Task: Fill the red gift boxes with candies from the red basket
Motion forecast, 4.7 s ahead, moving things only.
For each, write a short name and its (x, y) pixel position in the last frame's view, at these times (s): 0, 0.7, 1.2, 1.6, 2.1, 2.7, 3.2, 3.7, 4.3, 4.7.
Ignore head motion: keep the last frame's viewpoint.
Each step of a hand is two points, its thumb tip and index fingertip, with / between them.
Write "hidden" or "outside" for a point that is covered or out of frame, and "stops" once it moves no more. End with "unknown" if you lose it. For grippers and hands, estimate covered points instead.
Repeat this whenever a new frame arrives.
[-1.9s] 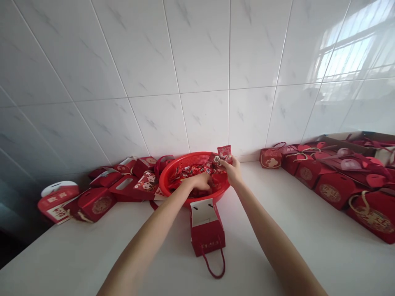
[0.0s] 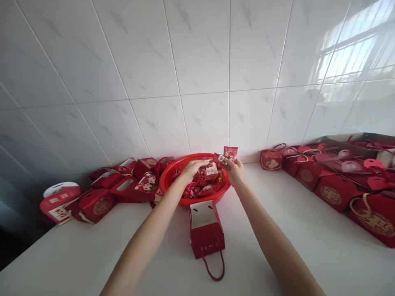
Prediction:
dark red gift box with cord handles: (207, 232) (207, 232) (207, 232) (207, 232) (207, 236) (208, 238) stops
bunch of red candy packets with a large square packet: (228, 155) (213, 157) (203, 191) (203, 187) (205, 202) (200, 202) (204, 208) (206, 223) (206, 220) (206, 219)
handful of small red and gold candies: (209, 171) (193, 174) (181, 199) (185, 202) (184, 207) hidden hidden hidden hidden hidden
left hand: (211, 164)/(212, 166) (193, 164)/(193, 169) (187, 191)/(192, 188) (202, 210)/(195, 211) (185, 219)/(189, 212) (186, 219)/(194, 213) (183, 221)/(192, 215) (187, 222)/(194, 208) (206, 212)/(213, 192) (200, 220)/(213, 189)
right hand: (223, 157)/(228, 158) (210, 164)/(213, 160) (205, 195)/(210, 191) (209, 193)/(211, 190) (211, 204)/(211, 199) (210, 217)/(202, 203) (216, 207)/(216, 210) (214, 216)/(213, 214) (212, 217)/(213, 216) (213, 216)/(212, 212)

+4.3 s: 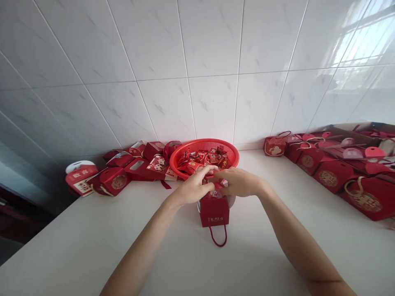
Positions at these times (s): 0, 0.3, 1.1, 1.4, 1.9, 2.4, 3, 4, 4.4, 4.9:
bunch of red candy packets with a large square packet: (216, 191) (216, 190) (216, 200) (216, 200) (216, 200) hidden hidden hidden hidden hidden
left hand: (214, 186)/(220, 171) (209, 193)/(220, 168) (209, 210)/(215, 169) (206, 215)/(214, 170) (212, 197)/(213, 171) (214, 201)/(217, 184) (212, 201)/(207, 206) (212, 199)/(219, 191) (218, 202)/(218, 199) (225, 201)/(217, 192)
right hand: (219, 191)/(221, 190) (220, 191)/(219, 187) (220, 189)/(222, 190) (217, 191)/(215, 190) (220, 190)/(216, 184) (226, 195)/(221, 192) (225, 195)/(223, 188) (226, 195)/(222, 197) (228, 190)/(229, 191) (235, 216)/(235, 205)

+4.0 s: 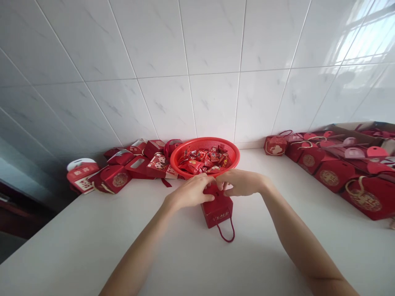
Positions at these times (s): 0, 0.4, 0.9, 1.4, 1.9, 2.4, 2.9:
dark red gift box with cord handles: (217, 206) (218, 208) (222, 208) (230, 210) (234, 210) (246, 208) (276, 201)
left hand: (213, 197)/(220, 189) (218, 200)/(218, 197) (225, 199)/(218, 190) (227, 190)/(222, 194) (224, 206)/(224, 193) (231, 175)/(231, 164) (259, 213)/(258, 188)
right hand: (226, 193)/(222, 195) (228, 189)/(229, 189) (236, 215)/(235, 204) (254, 180)/(250, 173) (253, 179)/(251, 173) (248, 191)/(246, 178) (283, 166)/(274, 161)

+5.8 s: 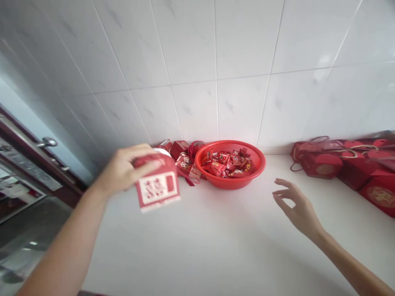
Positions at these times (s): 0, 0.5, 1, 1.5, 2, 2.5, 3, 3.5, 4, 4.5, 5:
red and white gift box: (157, 181) (242, 207) (237, 211) (238, 211) (236, 212) (235, 213) (236, 212) (237, 218) (236, 217) (235, 223) (235, 223)
left hand: (163, 159)/(163, 161) (251, 218)/(251, 221) (232, 201)/(233, 197) (238, 231)/(234, 190) (237, 224)/(232, 190) (234, 222)/(231, 191) (236, 228)/(227, 187) (237, 233)/(227, 187) (235, 234)/(224, 190) (228, 187)/(228, 178) (217, 175)/(224, 165)
right hand: (274, 192)/(274, 183) (245, 203)/(243, 193) (261, 200)/(247, 192) (267, 205)/(250, 192) (261, 202)/(247, 189) (258, 201)/(244, 188) (261, 206)/(247, 192) (257, 204)/(246, 193) (255, 200)/(244, 191) (256, 166)/(253, 169) (236, 160)/(234, 161)

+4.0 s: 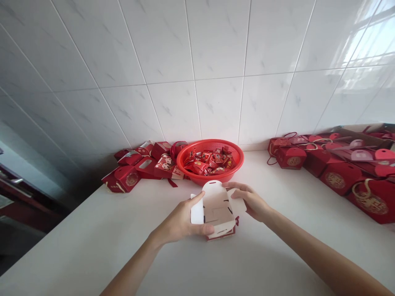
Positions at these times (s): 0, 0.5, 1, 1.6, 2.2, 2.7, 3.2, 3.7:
left hand: (213, 229)/(205, 188) (205, 185)/(207, 177) (199, 175)/(206, 165) (204, 150)/(211, 144) unknown
right hand: (231, 195)/(223, 187) (231, 163)/(229, 166) (216, 159)/(214, 160) (214, 157)/(217, 148) (218, 153)/(221, 150) (220, 152)/(223, 145) (220, 155)/(220, 149) (219, 156)/(219, 151)

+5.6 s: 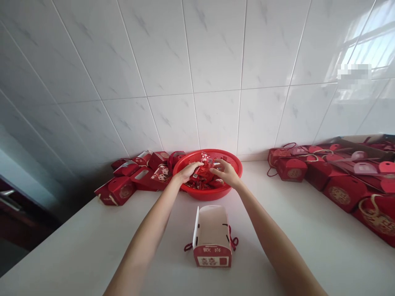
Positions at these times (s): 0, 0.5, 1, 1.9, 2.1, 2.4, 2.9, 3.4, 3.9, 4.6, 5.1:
bunch of red and yellow wrapped candies: (212, 168) (213, 168) (211, 165) (214, 165) (216, 166) (217, 165) (219, 165) (218, 164) stops
small red candy packet with white label: hidden hidden (194, 173) (197, 172) (198, 171) (197, 172) (201, 171) (202, 171) (210, 167) (211, 164) (212, 162)
right hand: (210, 169)/(211, 162) (213, 168)/(218, 168) (218, 168)/(216, 165) (217, 166)/(219, 165) (218, 164)/(221, 164) (219, 161)/(225, 166) (220, 159)/(223, 162) (219, 162)/(222, 162) (218, 162)/(220, 162) (212, 166)/(216, 161) (214, 164)/(222, 152)

